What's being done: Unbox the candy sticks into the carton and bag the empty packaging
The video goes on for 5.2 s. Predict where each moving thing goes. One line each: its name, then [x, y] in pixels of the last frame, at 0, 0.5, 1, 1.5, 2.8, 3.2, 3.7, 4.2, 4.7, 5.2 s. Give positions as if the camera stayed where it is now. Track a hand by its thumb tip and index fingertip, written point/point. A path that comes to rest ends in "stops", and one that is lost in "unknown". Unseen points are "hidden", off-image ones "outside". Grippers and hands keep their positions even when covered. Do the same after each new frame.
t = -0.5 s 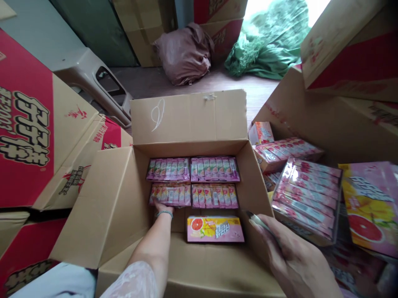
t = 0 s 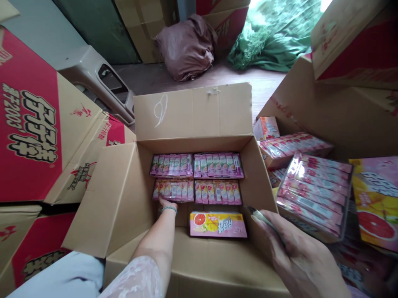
pale green utility knife: [261, 219] [256, 218] [254, 216] [250, 215] [269, 283] outside outside outside outside outside
pink-yellow grapefruit candy box: hidden [173, 189] [171, 191] [173, 193] [191, 283] outside outside outside outside outside
right hand: [264, 223]/[258, 215] [259, 223]/[253, 217] [257, 220]/[251, 213] [251, 216]/[246, 211] outside/[235, 272] outside outside outside outside outside

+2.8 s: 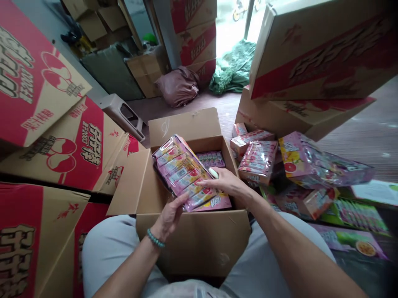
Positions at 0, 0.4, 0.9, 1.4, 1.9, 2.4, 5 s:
pale green utility knife: [213, 173] [211, 230] [221, 222] [179, 216] [209, 217] [243, 217] [216, 171]
pink-yellow grapefruit candy box: [184, 172] [183, 229] [188, 222] [186, 228] [186, 225] [192, 230] [205, 197]
left hand: [188, 194]/[188, 185] [159, 241]/[154, 199] [182, 239]/[172, 205] [186, 235]/[170, 206] [183, 232]/[172, 211] [185, 234]/[174, 212] [199, 174]/[201, 180]
right hand: [200, 182]/[205, 181] [217, 233]/[203, 207] [220, 233]/[210, 203] [182, 225]/[183, 226] [210, 224]/[209, 224] [258, 220]/[248, 224] [218, 170]/[218, 175]

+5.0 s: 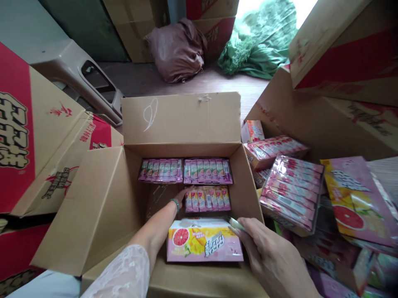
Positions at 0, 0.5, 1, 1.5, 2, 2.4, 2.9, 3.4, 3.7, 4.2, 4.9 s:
pale green utility knife: [237, 225] [249, 218] [248, 288] [264, 283] [276, 280] [286, 277] hidden hidden hidden hidden [285, 240]
pink-yellow grapefruit candy box: [205, 243] [205, 243] hidden hidden hidden hidden [190, 241] [193, 229] [199, 204] [210, 212] [210, 212]
pink-yellow grapefruit candy box: [208, 199] [202, 206] [208, 289] [210, 269] [203, 259] [214, 260] [137, 206] [111, 205] [108, 206] [178, 212] [213, 245]
left hand: [194, 186]/[195, 193] [194, 198]/[186, 190] outside/[174, 243] [179, 293]/[172, 241] [178, 288]/[173, 244] [178, 286]/[173, 235] [119, 239]/[121, 207] [93, 240]/[93, 211] [86, 249]/[88, 214] [151, 241]/[147, 205] [195, 201]/[193, 183]
right hand: [243, 229]/[239, 234] [250, 217]/[249, 222] outside/[246, 281] [180, 278]/[182, 272] [231, 284]/[228, 279] [303, 284]/[300, 283] [213, 270]/[208, 223] [211, 242]/[212, 225] [206, 214]/[206, 200] unknown

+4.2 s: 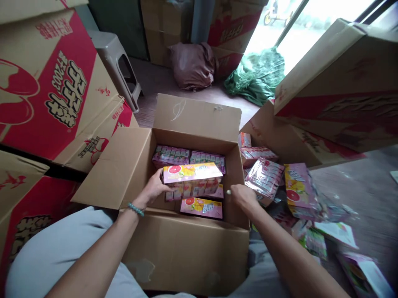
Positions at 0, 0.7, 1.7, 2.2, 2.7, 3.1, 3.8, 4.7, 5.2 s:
pale green utility knife: hidden [258, 197] [254, 198] [254, 198] [255, 196] [241, 187] hidden [236, 183] [230, 177]
pink-yellow grapefruit candy box: [193, 178] [210, 211] stops
purple passion fruit candy box: [208, 160] [208, 160] [209, 164] [209, 174] [209, 175] [216, 184] [210, 191] [209, 189] [210, 187]
left hand: [178, 189]/[171, 171] [199, 179]/[198, 167] [203, 171]/[200, 155] [202, 177]/[200, 162] [203, 172]/[202, 165] [200, 190]/[200, 177] [193, 194]/[192, 181] [192, 186]/[188, 177] [171, 165]/[176, 151]

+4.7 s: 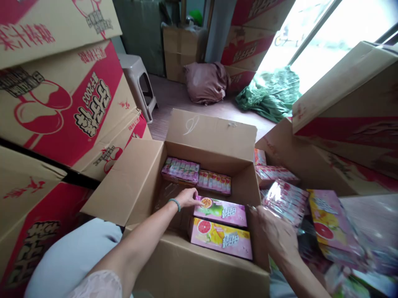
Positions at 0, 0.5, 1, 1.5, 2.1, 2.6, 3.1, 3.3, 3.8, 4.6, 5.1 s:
pale green utility knife: [252, 209] [246, 201] [248, 205] [243, 205] [261, 198] [238, 236] hidden hidden hidden [272, 213] [276, 207]
purple passion fruit candy box: [181, 171] [182, 171] [178, 185] [182, 177] [187, 165] [218, 234] [225, 240] [221, 237] [222, 241] stops
left hand: [201, 204]/[197, 195] [179, 178]/[185, 164] [170, 186]/[175, 172] unknown
right hand: [256, 214]/[256, 220] [253, 204]/[249, 211] [254, 207]/[252, 214] [247, 206]/[245, 213] [264, 200]/[259, 205] [245, 238]/[242, 240] [215, 241]/[210, 236] [240, 244]/[235, 243] unknown

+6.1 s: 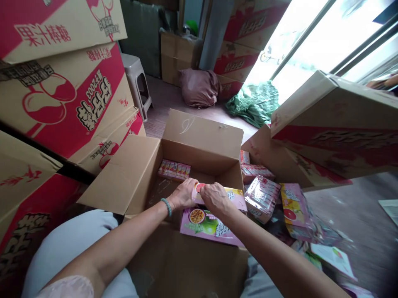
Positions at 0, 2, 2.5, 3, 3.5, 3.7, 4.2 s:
pale green utility knife: hidden hidden hidden hidden [224, 188] [230, 185] [242, 218]
pink-yellow grapefruit candy box: [219, 198] [211, 198] [211, 198] [212, 198] [212, 198] [213, 196] hidden
pink-yellow grapefruit candy box: [174, 171] [177, 171] [176, 176] [174, 180] [181, 162] [191, 148] [222, 215]
left hand: [200, 200]/[200, 189] [175, 177]/[177, 164] [173, 183]/[175, 171] [165, 182]/[168, 173] [170, 166]/[169, 158] [170, 163]/[168, 147] [199, 225]/[200, 187]
right hand: [206, 194]/[205, 198] [233, 193]/[228, 192] unknown

